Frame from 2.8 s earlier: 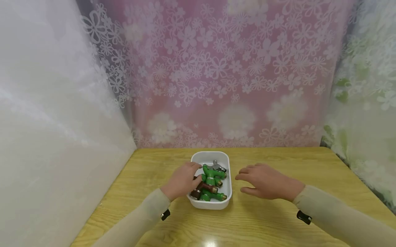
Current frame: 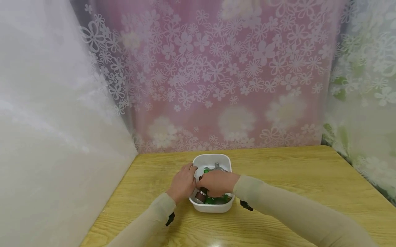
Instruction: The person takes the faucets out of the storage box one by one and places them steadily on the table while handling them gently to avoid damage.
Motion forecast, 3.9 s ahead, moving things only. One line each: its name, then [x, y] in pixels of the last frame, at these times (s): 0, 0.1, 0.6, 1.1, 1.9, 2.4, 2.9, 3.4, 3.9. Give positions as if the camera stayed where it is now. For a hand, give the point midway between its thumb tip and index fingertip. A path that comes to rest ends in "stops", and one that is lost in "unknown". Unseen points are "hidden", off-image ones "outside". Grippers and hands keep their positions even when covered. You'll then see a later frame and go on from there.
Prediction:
brown faucet: [204, 193] [204, 191] [215, 181] [238, 169] [254, 174] [251, 177] [247, 177] [244, 176] [241, 176]
right hand: [209, 192] [209, 190] [219, 180] [240, 169] [255, 175] [253, 177] [249, 178] [245, 177] [243, 177]

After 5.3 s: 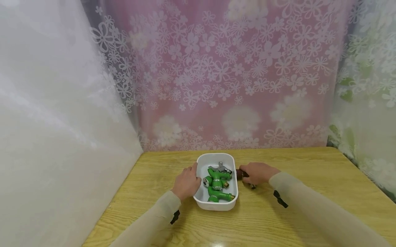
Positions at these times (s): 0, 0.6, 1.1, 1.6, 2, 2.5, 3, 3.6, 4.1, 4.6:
right hand: [245, 176] [243, 166] [228, 171] [219, 180] [216, 183] [218, 183] [217, 182] [216, 179] [213, 173] [217, 172]

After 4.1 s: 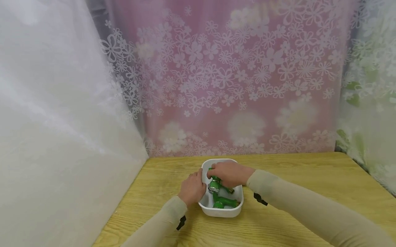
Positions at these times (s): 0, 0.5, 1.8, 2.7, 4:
green faucet: [217, 181] [219, 179] [258, 172] [266, 176] [267, 179]
right hand: [218, 179] [221, 178] [260, 173] [269, 177] [269, 179]

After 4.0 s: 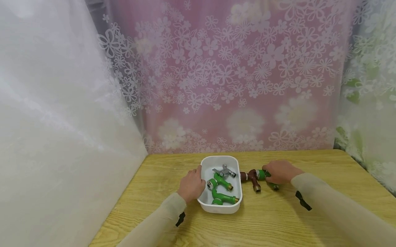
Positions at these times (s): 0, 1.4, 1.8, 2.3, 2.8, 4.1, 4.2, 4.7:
right hand: [268, 176] [259, 171] [249, 171] [238, 171] [228, 170] [226, 173] stops

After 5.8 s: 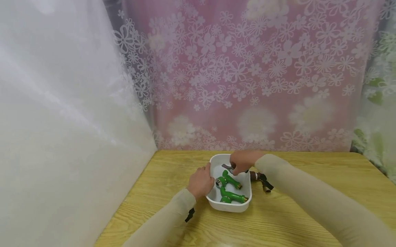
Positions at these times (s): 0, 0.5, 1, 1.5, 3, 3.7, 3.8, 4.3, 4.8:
silver faucet: [234, 169] [247, 172] [265, 172] [280, 172] [298, 179] [298, 179] stops
right hand: [238, 173] [252, 175] [270, 178] [283, 179] [300, 185] [300, 182] [300, 182] [300, 182] [298, 178]

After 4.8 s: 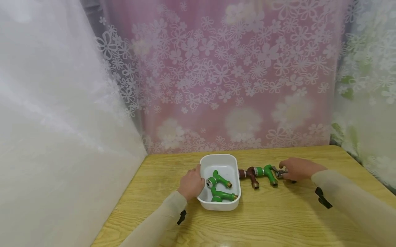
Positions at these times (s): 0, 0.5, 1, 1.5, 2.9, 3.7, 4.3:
right hand: [284, 173] [273, 170] [254, 170] [238, 169] [216, 176] [215, 183] [216, 183]

